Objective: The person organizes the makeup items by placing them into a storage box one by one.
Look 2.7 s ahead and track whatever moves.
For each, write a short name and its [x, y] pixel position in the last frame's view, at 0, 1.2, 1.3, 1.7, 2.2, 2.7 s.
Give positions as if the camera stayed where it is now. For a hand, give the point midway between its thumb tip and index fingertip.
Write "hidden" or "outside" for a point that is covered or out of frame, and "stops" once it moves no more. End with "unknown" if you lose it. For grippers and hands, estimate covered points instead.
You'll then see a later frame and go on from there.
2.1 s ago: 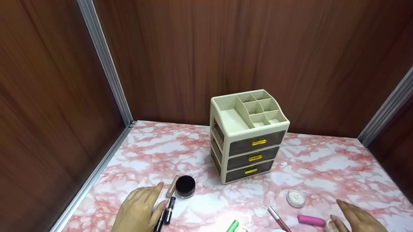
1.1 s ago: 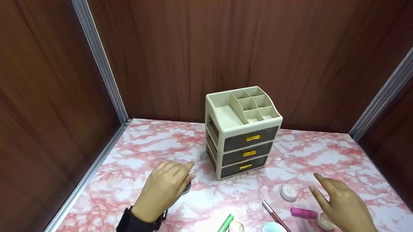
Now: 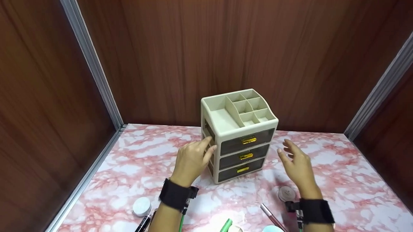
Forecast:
translucent drawer with gold handle: [247, 140] [247, 140] [247, 140] [244, 141] [241, 142] [237, 143]
left hand: [216, 141] [220, 144] [220, 145] [216, 142] [212, 141] [207, 140]
right hand: [284, 142] [267, 148] [267, 149] [267, 151] [266, 148] [264, 151]

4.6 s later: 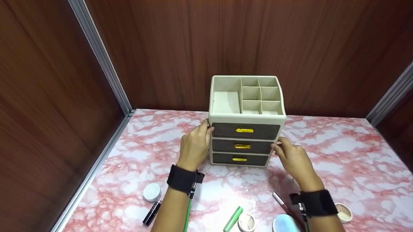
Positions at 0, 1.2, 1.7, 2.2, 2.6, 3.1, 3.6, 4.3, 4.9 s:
translucent drawer with gold handle: [245, 130] [245, 130] [245, 130] [245, 130] [245, 130] [245, 132] [246, 136] [246, 142] [248, 146]
right hand: [276, 141] [284, 136] [290, 133] [258, 130] [252, 129] [251, 133] [252, 143] [253, 155] [256, 165]

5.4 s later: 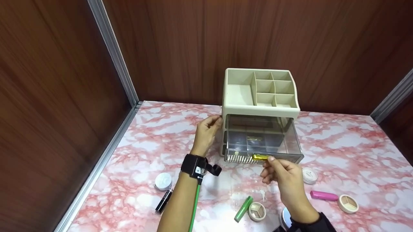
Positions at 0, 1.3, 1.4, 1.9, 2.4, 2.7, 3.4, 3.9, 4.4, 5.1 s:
round mirrored compact: [288, 217] [288, 217] [288, 217] [288, 217] [288, 217] [288, 217] [288, 217] [288, 217] [298, 217] [297, 217]
right hand: [269, 160] [280, 170] [282, 173] [291, 185] [300, 194] [299, 201] [295, 207] [293, 208] [292, 208] [291, 213]

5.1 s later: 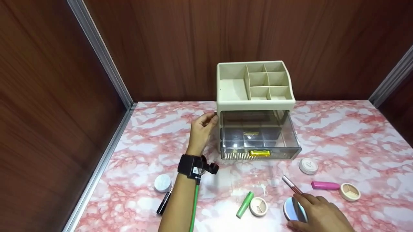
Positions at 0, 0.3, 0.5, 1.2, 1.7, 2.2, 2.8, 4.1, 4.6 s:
round mirrored compact: [297, 211] [297, 211] [298, 211] [299, 211] [300, 209] [300, 210] [298, 212] [306, 196] [307, 170]
slim red lip gloss with silver cap: [296, 189] [296, 189] [297, 191] [310, 189] stops
right hand: [293, 206] [293, 208] [292, 209] [293, 210] [294, 205] [294, 207] [292, 210] [301, 193] [303, 168]

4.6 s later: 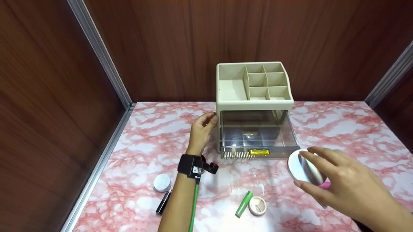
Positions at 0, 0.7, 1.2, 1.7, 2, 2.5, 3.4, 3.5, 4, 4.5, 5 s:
round mirrored compact: [306, 168] [295, 137] [279, 128] [269, 133] [268, 135] [268, 138] [269, 139] [269, 140] [271, 142] stops
right hand: [302, 167] [291, 134] [274, 125] [267, 130] [267, 132] [268, 134] [267, 138] [266, 138] [268, 128] [278, 120] [303, 112]

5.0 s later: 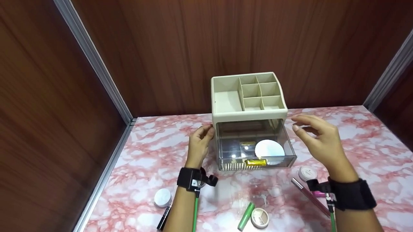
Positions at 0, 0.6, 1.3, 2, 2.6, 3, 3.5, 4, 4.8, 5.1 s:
small jar with black lid: hidden hidden hidden hidden [200, 176] [200, 176] [200, 176] [203, 177] [205, 171] [205, 166]
left hand: [217, 125] [217, 125] [216, 125] [217, 125] [203, 120] [214, 136] [206, 162] [208, 172] [208, 167] [206, 161]
right hand: [296, 121] [295, 124] [280, 140] [279, 144] [277, 146] [277, 146] [277, 146] [276, 145] [275, 149] [274, 149]

